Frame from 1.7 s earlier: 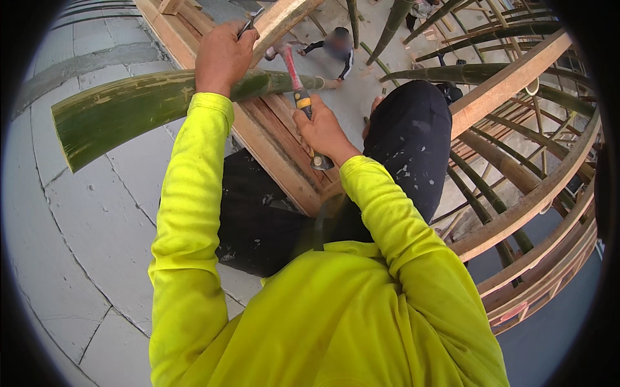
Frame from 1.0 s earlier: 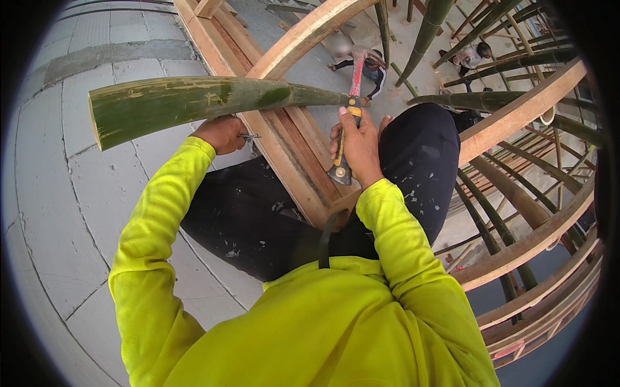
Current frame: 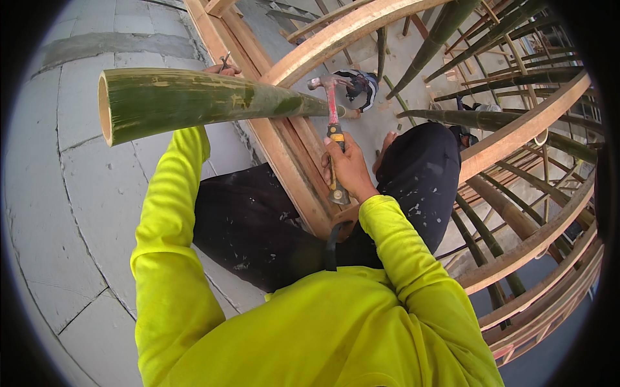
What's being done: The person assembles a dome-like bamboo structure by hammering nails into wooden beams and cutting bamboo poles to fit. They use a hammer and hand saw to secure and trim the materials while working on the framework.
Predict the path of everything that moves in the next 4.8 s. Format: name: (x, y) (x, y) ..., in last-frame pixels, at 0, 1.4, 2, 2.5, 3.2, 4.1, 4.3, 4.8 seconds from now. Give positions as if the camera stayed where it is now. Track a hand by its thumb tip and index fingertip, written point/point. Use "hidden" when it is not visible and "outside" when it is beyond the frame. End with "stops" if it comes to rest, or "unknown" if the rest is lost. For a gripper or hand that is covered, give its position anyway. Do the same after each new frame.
claw hammer with red neck and black-yellow grip: (334, 131) (350, 74) (378, 12) (489, 132) (482, 146) (475, 147) (482, 147) (416, 37)
long steel nail: (225, 62) (259, 61) (225, 48) (95, 60) (49, 104) (77, 86) (98, 65) (249, 61)
long steel nail: hidden hidden (206, 32) hidden hidden (68, 76) (85, 62) hidden
left hand: (230, 70)/(237, 71) (263, 62)/(267, 68) (210, 39)/(219, 43) (73, 31)/(96, 16) (75, 100)/(87, 107) (83, 77)/(106, 74) (81, 64)/(102, 65) (250, 61)/(258, 64)
right hand: (325, 141)/(328, 142) (344, 93)/(347, 80) (378, 26)/(381, 13) (482, 149)/(494, 134) (476, 157)/(485, 150) (466, 158)/(474, 155) (477, 155)/(484, 149) (418, 59)/(424, 54)

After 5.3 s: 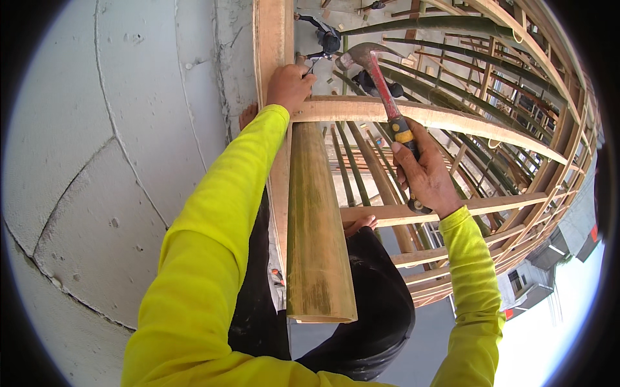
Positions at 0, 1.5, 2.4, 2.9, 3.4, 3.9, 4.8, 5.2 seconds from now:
claw hammer with red neck and black-yellow grip: (395, 118) (369, 84) (371, 54) outside (426, 12) (360, 100) (394, 48) (384, 68)
long steel nail: (309, 70) (320, 78) (290, 68) stops
long steel nail: hidden hidden (313, 288) (311, 299) (309, 307) (307, 308) (306, 309) (301, 321)
left hand: (313, 77)/(308, 82) (315, 84)/(310, 84) (327, 285)/(317, 274) (329, 287)/(314, 283) (335, 290)/(315, 289) (336, 287)/(315, 288) (333, 286)/(314, 288) (330, 289)/(314, 288)
right hand: (396, 147)/(397, 121) (378, 98)/(375, 61) (380, 75)/(385, 37) (399, 6)/outside (384, 41)/(408, 16) (368, 103)/(376, 75) (396, 65)/(405, 64) (387, 84)/(398, 81)

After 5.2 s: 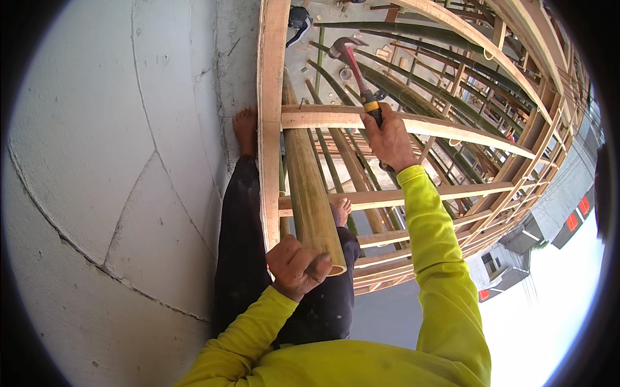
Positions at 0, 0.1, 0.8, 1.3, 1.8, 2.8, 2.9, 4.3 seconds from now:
claw hammer with red neck and black-yellow grip: (366, 95) (437, 44) (370, 95) (420, 53) (402, 82) (410, 293) (406, 299) (351, 326)
left hand: (330, 251)/(318, 252) (329, 253)/(318, 254) (332, 251)/(320, 255) (330, 255)/(318, 257) (332, 253)/(321, 254) (302, 217)/(297, 209) (300, 216)/(294, 205) (305, 213)/(301, 187)
right hand: (367, 109)/(376, 104) (386, 76)/(387, 81) (370, 109)/(374, 112) (376, 89)/(376, 93) (354, 96)/(357, 99) (396, 311)/(396, 298) (390, 315)/(391, 302) (347, 332)/(341, 331)

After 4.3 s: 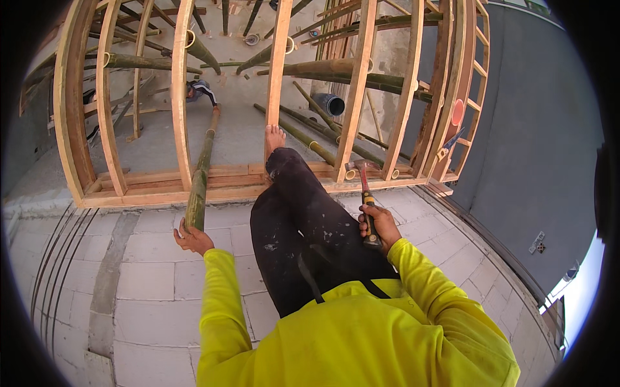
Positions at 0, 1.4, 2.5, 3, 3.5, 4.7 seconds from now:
claw hammer with red neck and black-yellow grip: (367, 197) (417, 258) (477, 275) (474, 259) (474, 284) (462, 266)
left hand: (187, 229)/(183, 223) (205, 221)/(199, 214) (468, 256)/(464, 259) (457, 249)/(443, 236) (353, 208)/(340, 205) (419, 210)/(413, 203)
right hand: (364, 209)/(362, 213) (406, 268)/(410, 265) (457, 277)/(459, 257) (457, 261)/(452, 258) (460, 279)/(460, 277) (452, 259)/(450, 258)

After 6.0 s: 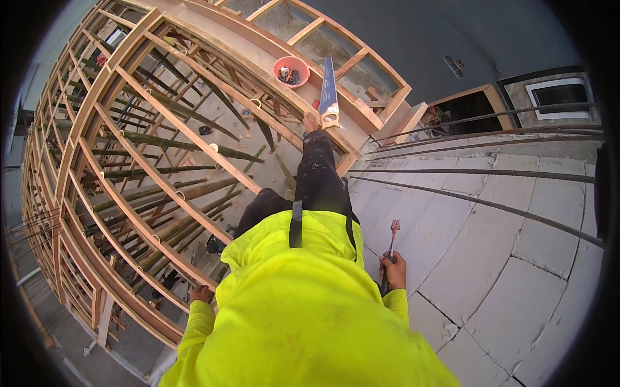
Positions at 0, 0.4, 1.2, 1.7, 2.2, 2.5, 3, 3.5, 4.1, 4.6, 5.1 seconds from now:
claw hammer with red neck and black-yellow grip: (390, 253) (383, 190) (295, 77) (288, 78) (288, 78) (288, 78) hidden hidden hidden hidden hidden
hand saw with blue blade and wooden handle: (328, 94) (328, 94) (328, 94) (334, 97) (340, 53) (272, 40) (235, 70) (219, 174) (191, 169) (232, 189) (177, 262)
left hand: (204, 286)/(205, 284) (179, 228)/(182, 227) (271, 242)/(271, 247) (268, 216)/(271, 222) (284, 174)/(282, 177) (303, 86)/(289, 92) (273, 91)/(270, 90) (249, 171)/(247, 165) (274, 372)/(271, 377) (255, 379)/(251, 386) (254, 381)/(250, 386)
right hand: (381, 258)/(384, 255) (378, 206)/(379, 204) (294, 86)/(298, 86) (335, 108)/(341, 107) (349, 60)/(352, 61) (289, 30)/(291, 33) (257, 44)/(251, 57) (234, 135)/(219, 137) (195, 176)/(182, 167) (221, 191)/(219, 186) (161, 277)/(155, 265)

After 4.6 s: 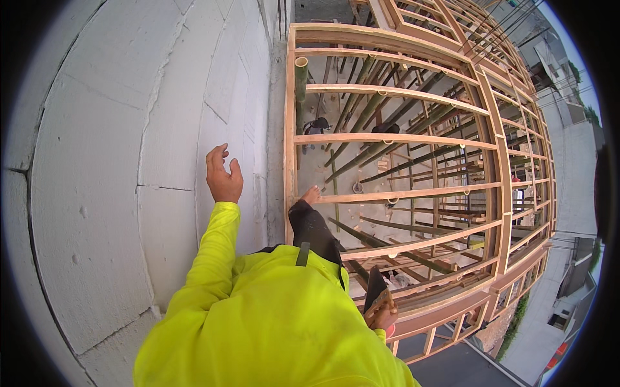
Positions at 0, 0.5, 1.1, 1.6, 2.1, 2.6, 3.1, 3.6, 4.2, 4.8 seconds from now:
hand saw with blue blade and wooden handle: (377, 293) (388, 214) (379, 151) (334, 113) (318, 110) (319, 103) (315, 105) (315, 105) (313, 109) (313, 98)
left hand: (232, 163)/(226, 146) (222, 137)/(220, 122) (269, 91)/(265, 80) (300, 67)/(295, 55) (300, 60)/(296, 55) (298, 60)/(294, 54) (301, 59)/(296, 53) stops
right hand: (388, 304)/(389, 299) (407, 227)/(413, 221) (394, 164)/(396, 165) (346, 133)/(344, 135) (323, 128)/(322, 128) (324, 118)/(322, 117) (318, 123)/(318, 121) (320, 122)/(319, 121) (320, 124)/(319, 123) (318, 117)/(317, 115)

